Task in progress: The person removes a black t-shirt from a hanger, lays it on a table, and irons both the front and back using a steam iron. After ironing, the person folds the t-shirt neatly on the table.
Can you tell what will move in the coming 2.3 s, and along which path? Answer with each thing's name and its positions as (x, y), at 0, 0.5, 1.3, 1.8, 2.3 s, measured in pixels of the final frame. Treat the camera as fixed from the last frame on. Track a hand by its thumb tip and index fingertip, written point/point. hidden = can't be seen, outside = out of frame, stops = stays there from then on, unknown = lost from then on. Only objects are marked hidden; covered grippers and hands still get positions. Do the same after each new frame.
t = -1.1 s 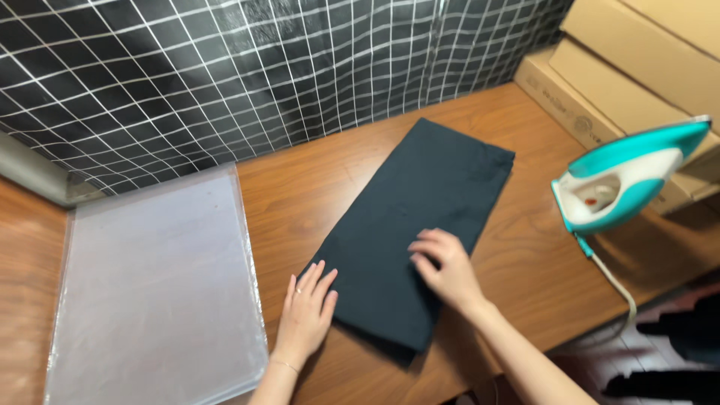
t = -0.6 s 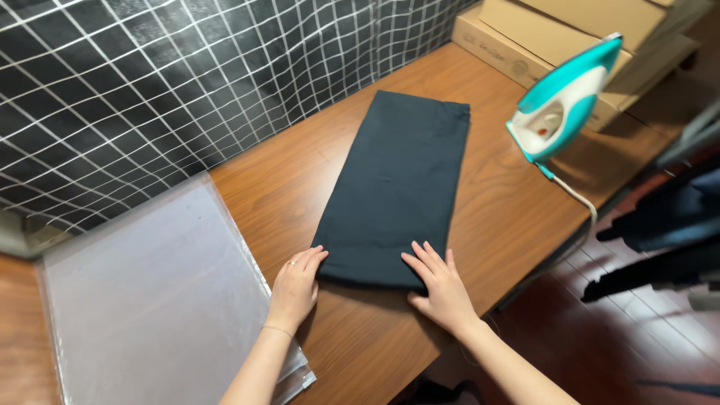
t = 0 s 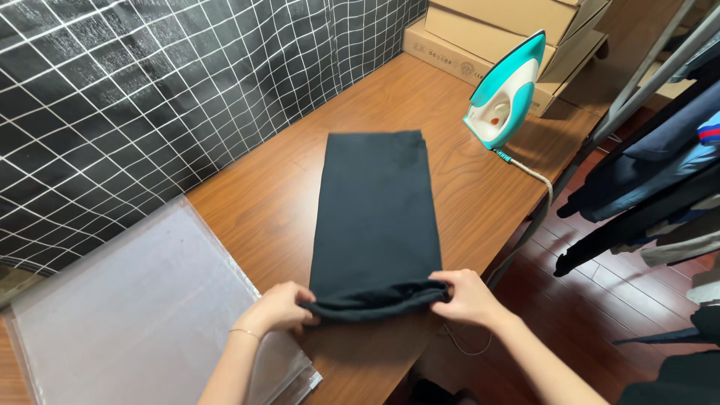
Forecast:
black t-shirt: (375, 223) (390, 271) (386, 255) (385, 244) (366, 237)
left hand: (315, 325)/(318, 318) (329, 244)/(332, 250) (328, 201)/(325, 209) (342, 259)/(323, 255) (297, 231)/(286, 223)
right hand: (436, 308)/(432, 299) (462, 253)/(443, 246) (423, 193)/(426, 194) (425, 189)/(429, 199) (437, 207)/(442, 216)

